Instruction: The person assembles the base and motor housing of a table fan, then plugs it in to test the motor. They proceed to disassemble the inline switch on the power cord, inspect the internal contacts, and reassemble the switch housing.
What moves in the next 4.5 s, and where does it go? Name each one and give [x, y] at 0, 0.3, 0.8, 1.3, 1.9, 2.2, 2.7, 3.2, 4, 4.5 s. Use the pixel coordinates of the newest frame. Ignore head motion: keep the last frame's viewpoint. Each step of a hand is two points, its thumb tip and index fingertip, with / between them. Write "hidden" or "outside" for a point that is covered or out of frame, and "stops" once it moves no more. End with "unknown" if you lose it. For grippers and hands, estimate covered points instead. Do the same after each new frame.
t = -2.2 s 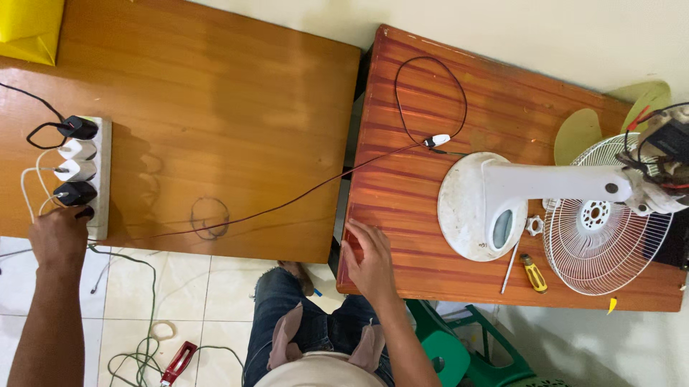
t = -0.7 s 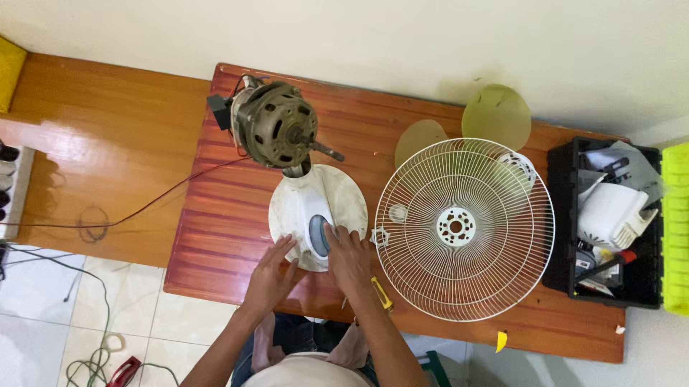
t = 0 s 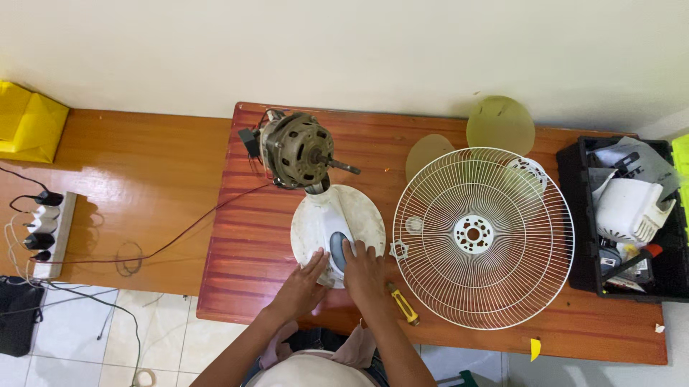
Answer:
power cord with white inline switch: hidden hidden hidden [226, 184] [213, 237] [223, 247] [235, 252] [226, 251] stops
left hand: [326, 289]/[326, 254] [313, 278]/[316, 253] [251, 185]/[251, 168] [231, 195]/[228, 187] [218, 244]/[219, 237] [219, 250]/[233, 246] [237, 259]/[244, 251] [225, 257]/[235, 252] stops
right hand: [351, 265]/[347, 241] [344, 265]/[340, 238] [339, 259]/[336, 231] [339, 256]/[336, 231] [341, 255]/[336, 230] [341, 254]/[336, 229] [341, 253]/[336, 230] [341, 254]/[337, 230] [361, 173]/[368, 153] [364, 167]/[369, 154]

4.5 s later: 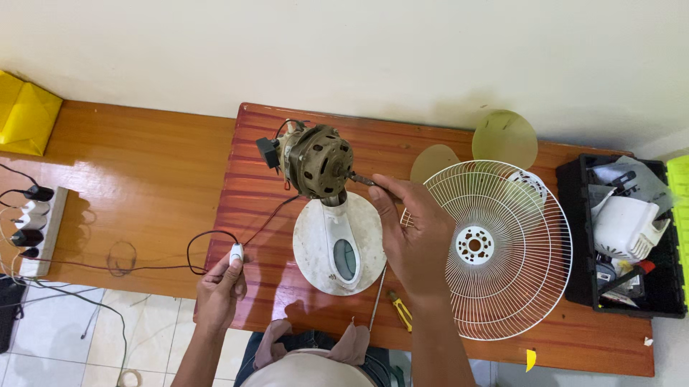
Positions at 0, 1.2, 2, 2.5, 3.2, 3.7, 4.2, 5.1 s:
power cord with white inline switch: [237, 255] [243, 256] [249, 263] [276, 279] [271, 271] [275, 270] [281, 275] [296, 261]
left hand: [237, 261]/[246, 255] [243, 263]/[253, 259] [251, 271]/[255, 259] [273, 289]/[274, 265] [237, 281]/[242, 269] [238, 284]/[248, 271] [200, 256]/[193, 247] [285, 338]/[295, 334]
right hand: [370, 191]/[378, 179] [355, 271]/[351, 258] [358, 270]/[349, 249] [289, 286]/[286, 271] [282, 273]/[279, 260] [282, 270]/[278, 263] [283, 272]/[282, 261] [288, 268]/[291, 249]

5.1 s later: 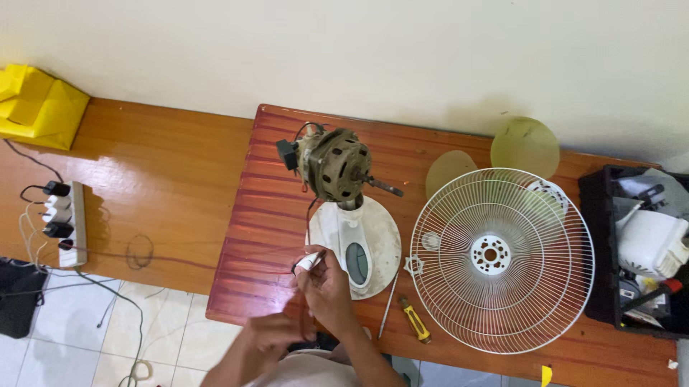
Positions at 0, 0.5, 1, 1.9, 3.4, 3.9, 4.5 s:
power cord with white inline switch: [307, 263] [274, 287] [157, 262] [285, 296] [269, 272] [272, 272] [277, 268]
left hand: [294, 340]/[304, 337] [271, 300]/[264, 262] [169, 265]/[160, 256] [253, 218]/[262, 213] [271, 280]/[273, 266] [274, 280]/[274, 265] [279, 277]/[280, 262]
right hand: [298, 270]/[302, 251] [274, 300]/[275, 261] [294, 286]/[288, 273] [308, 287]/[297, 276] [387, 209]/[409, 174] [387, 188]/[394, 178] [393, 191]/[401, 187]

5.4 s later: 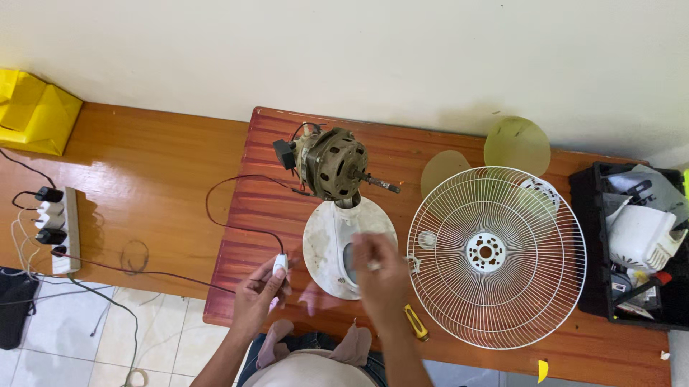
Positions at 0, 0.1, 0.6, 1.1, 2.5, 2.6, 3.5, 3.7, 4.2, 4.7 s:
table fan with exposed motor: [332, 163] [332, 163] [334, 164] [333, 163] [330, 187] stops
power cord with white inline switch: [280, 266] [280, 266] [281, 267] [280, 270] [288, 270] [289, 271] [301, 266] [300, 256] [301, 249] [297, 253]
left hand: [281, 272]/[289, 259] [280, 273]/[289, 264] [282, 273]/[289, 262] [280, 275]/[287, 262] [291, 275]/[297, 266] [291, 276]/[296, 266] [302, 272]/[310, 262] [301, 262]/[310, 253] [303, 254]/[310, 242] [298, 258]/[307, 249]
right hand: [354, 239]/[355, 238] [379, 222]/[390, 206] [391, 189]/[398, 195] [386, 194]/[394, 181] [391, 237]/[399, 226] [392, 240]/[398, 227] [358, 274]/[360, 259] [358, 273]/[358, 258] [361, 279]/[361, 266] [391, 254]/[405, 229]

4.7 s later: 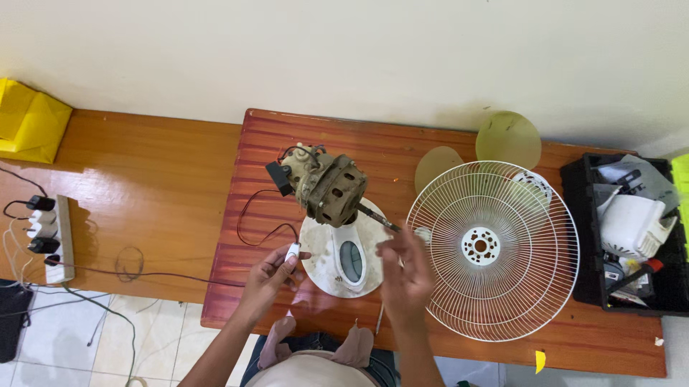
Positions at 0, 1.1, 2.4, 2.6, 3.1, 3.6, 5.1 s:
table fan with exposed motor: [326, 187] [320, 192] [318, 195] [321, 196] [299, 193] [297, 188] [297, 186]
power cord with white inline switch: [292, 254] [295, 257] [310, 275] stops
left hand: [293, 259]/[301, 249] [298, 263]/[298, 250] [262, 236]/[258, 225] [255, 230]/[255, 222] [249, 211]/[253, 207] [252, 196]/[249, 182] [241, 183]/[251, 182]
right hand: [385, 250]/[398, 226] [398, 203]/[402, 191] [394, 190]/[400, 172] [399, 186]/[408, 162] [283, 168]/[273, 151] [272, 171]/[271, 165] [275, 163]/[276, 161]

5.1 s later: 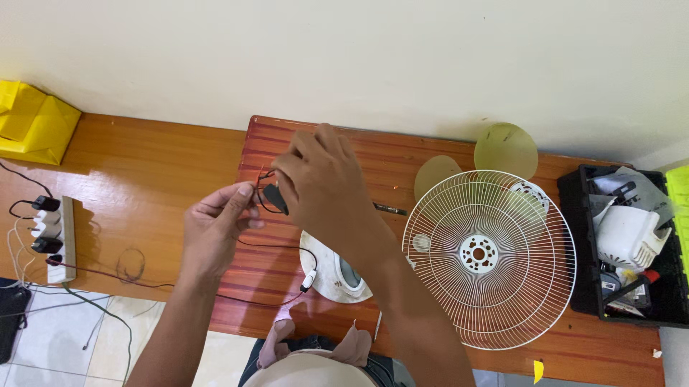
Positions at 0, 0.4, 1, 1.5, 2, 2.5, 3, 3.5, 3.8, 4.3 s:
table fan with exposed motor: [299, 193] [317, 191] [326, 187] [331, 189] [328, 185] stops
power cord with white inline switch: [309, 281] [309, 281] [309, 281] [309, 281] [309, 281] [309, 281] [308, 275] [308, 278] [308, 278] [308, 265]
left hand: [244, 190]/[254, 189] [261, 208]/[264, 202] [284, 193]/[274, 161] [289, 192]/[281, 163] [290, 187]/[279, 159] [275, 216]/[269, 200] [307, 279]/[304, 267] [305, 285]/[309, 274] [305, 285]/[309, 274] [302, 279]/[307, 266]
right hand: [276, 171]/[277, 169] [344, 178]/[340, 163] [369, 225]/[378, 221] [371, 229]/[378, 221] [399, 219]/[388, 216] [395, 228]/[384, 237] [358, 265]/[360, 261] [359, 266]/[361, 258] [358, 264]/[360, 259] [306, 273]/[316, 263]

